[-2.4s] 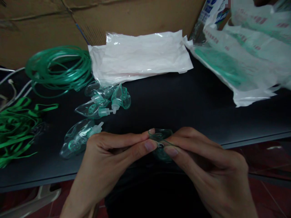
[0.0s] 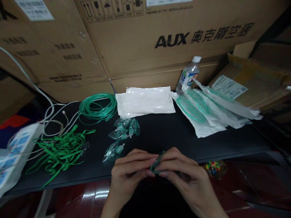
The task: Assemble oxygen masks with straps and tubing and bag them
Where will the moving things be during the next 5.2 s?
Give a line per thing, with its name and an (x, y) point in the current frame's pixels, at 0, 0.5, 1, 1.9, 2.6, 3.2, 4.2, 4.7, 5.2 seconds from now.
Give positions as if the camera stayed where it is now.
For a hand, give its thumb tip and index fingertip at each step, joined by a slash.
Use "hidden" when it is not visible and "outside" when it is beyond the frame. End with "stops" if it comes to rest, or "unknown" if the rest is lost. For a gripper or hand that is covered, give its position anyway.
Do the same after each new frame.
clear green oxygen mask: (157, 163) (154, 157) (157, 137) (156, 147) (154, 166) (171, 162) (167, 163) (159, 146) (167, 134)
left hand: (156, 172)/(159, 162) (148, 168)/(146, 151) (150, 151)/(152, 143) (143, 146)/(146, 140) (145, 153)/(145, 146) (155, 168)/(150, 145) (160, 168)/(158, 154) (157, 160)/(150, 142) (106, 108)/(103, 105)
right hand: (158, 171)/(151, 169) (160, 167)/(147, 166) (163, 156)/(146, 149) (148, 149)/(152, 134) (159, 158)/(151, 148) (167, 155)/(159, 149) (156, 157)/(162, 149) (167, 151)/(160, 145) (160, 139)/(164, 138)

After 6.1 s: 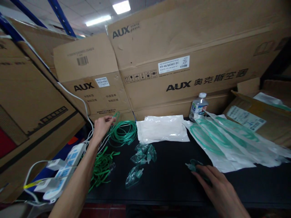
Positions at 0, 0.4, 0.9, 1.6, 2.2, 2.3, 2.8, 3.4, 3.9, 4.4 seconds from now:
clear green oxygen mask: (196, 167) (199, 168) (203, 167) stops
coiled green oxygen tubing: (115, 121) (100, 110) (124, 119) (125, 109) (159, 143) (169, 150) (177, 158) (169, 159) (164, 155) (185, 155)
left hand: (116, 118)/(115, 120) (96, 101)/(96, 102) (132, 116)/(129, 117) (123, 126)/(124, 126) (156, 156)/(159, 146) (169, 168)/(173, 161) (169, 163)/(163, 152) (136, 146)/(135, 143) (129, 138)/(127, 138) (157, 166)/(153, 166)
right hand: (200, 179)/(192, 171) (202, 177)/(197, 168) (127, 128)/(129, 123) (122, 111)/(125, 115) (169, 150)/(167, 152) (178, 159)/(176, 163) (186, 172)/(183, 163) (175, 165)/(178, 168) (174, 162)/(175, 163) (200, 175)/(196, 170)

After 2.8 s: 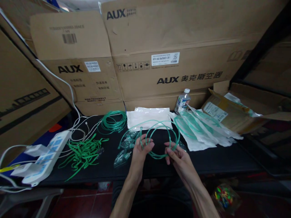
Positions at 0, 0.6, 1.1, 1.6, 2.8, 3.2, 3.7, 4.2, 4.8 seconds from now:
coiled green oxygen tubing: (160, 140) (153, 143) (150, 139) (167, 136) (159, 153) (159, 146) stops
left hand: (154, 143)/(149, 136) (125, 133)/(124, 131) (118, 125)/(117, 125) (143, 145)/(140, 146) (148, 152)/(147, 148) (162, 155)/(161, 148) (167, 158)/(167, 158) (168, 159)/(167, 152) (166, 156)/(166, 155)
right hand: (166, 148)/(165, 144) (158, 145)/(160, 148) (157, 142)/(158, 144) (176, 150)/(174, 148) (164, 154)/(165, 152) (166, 152)/(164, 150) (180, 148)/(182, 141) (178, 148)/(179, 144) (177, 153)/(179, 146)

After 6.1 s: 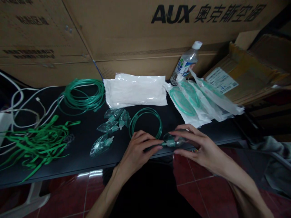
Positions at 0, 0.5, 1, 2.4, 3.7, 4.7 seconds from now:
clear green oxygen mask: (175, 140) (176, 143) (174, 146) (167, 148) (168, 145) (164, 128)
coiled green oxygen tubing: (145, 126) (146, 125) (146, 125) (145, 125) (145, 127) (150, 144)
left hand: (161, 148)/(164, 142) (162, 149)/(163, 144) (162, 148)/(163, 144) (159, 148)/(162, 149) (161, 152)/(161, 145) (161, 165)/(160, 153)
right hand: (174, 147)/(169, 135) (173, 148)/(168, 141) (171, 149)/(165, 142) (171, 154)/(161, 147) (176, 154)/(165, 148) (167, 136)/(166, 135)

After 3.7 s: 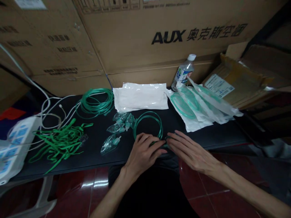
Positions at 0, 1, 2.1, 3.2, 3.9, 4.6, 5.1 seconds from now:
clear green oxygen mask: (169, 144) (165, 128) (164, 122) (160, 129) (161, 134) (162, 129) (162, 128)
coiled green oxygen tubing: (148, 127) (153, 143) (153, 138) (156, 137) (159, 142) (159, 139) (159, 140)
left hand: (163, 149)/(163, 144) (164, 164)/(162, 152) (140, 138)/(140, 136) (146, 131)/(151, 126) (147, 123)/(153, 125) (150, 119)/(154, 129) (155, 117)/(158, 115)
right hand: (177, 152)/(167, 147) (168, 135)/(168, 135) (164, 128)/(165, 123) (165, 126)/(167, 122) (158, 127)/(158, 126) (156, 126)/(155, 121) (155, 128)/(155, 124)

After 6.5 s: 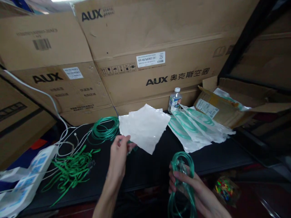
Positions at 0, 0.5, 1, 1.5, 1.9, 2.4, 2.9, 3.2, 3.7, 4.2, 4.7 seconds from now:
clear green oxygen mask: (182, 170) (199, 188) (191, 199) (164, 183) (163, 176) (169, 177) (170, 171) (167, 164) (162, 154) (158, 150) (161, 143)
coiled green oxygen tubing: (182, 185) (203, 210) outside (170, 209) (171, 205) (176, 211) (168, 194) (166, 183) (162, 168) (157, 157) (160, 147)
white and clear packaging bag: (145, 128) (161, 146) (159, 144) (156, 141) (154, 145) (156, 146) (156, 144) (158, 143) stops
left hand: (130, 134)/(128, 139) (151, 176)/(155, 164) (146, 165)/(155, 170) (150, 162)/(153, 161) (156, 169)/(158, 166) (156, 173)/(158, 172) (161, 173)/(164, 172) (161, 170)/(163, 168) (157, 165)/(160, 164) (158, 165)/(160, 164) (162, 165)/(165, 165)
right hand: (173, 172)/(169, 167) (187, 185)/(183, 176) (182, 210)/(173, 189) (155, 197)/(152, 167) (155, 177)/(155, 167) (168, 167)/(166, 169) (166, 163)/(167, 162) (165, 164)/(167, 158) (166, 157)/(163, 159) (163, 150)/(160, 146) (166, 155)/(166, 149)

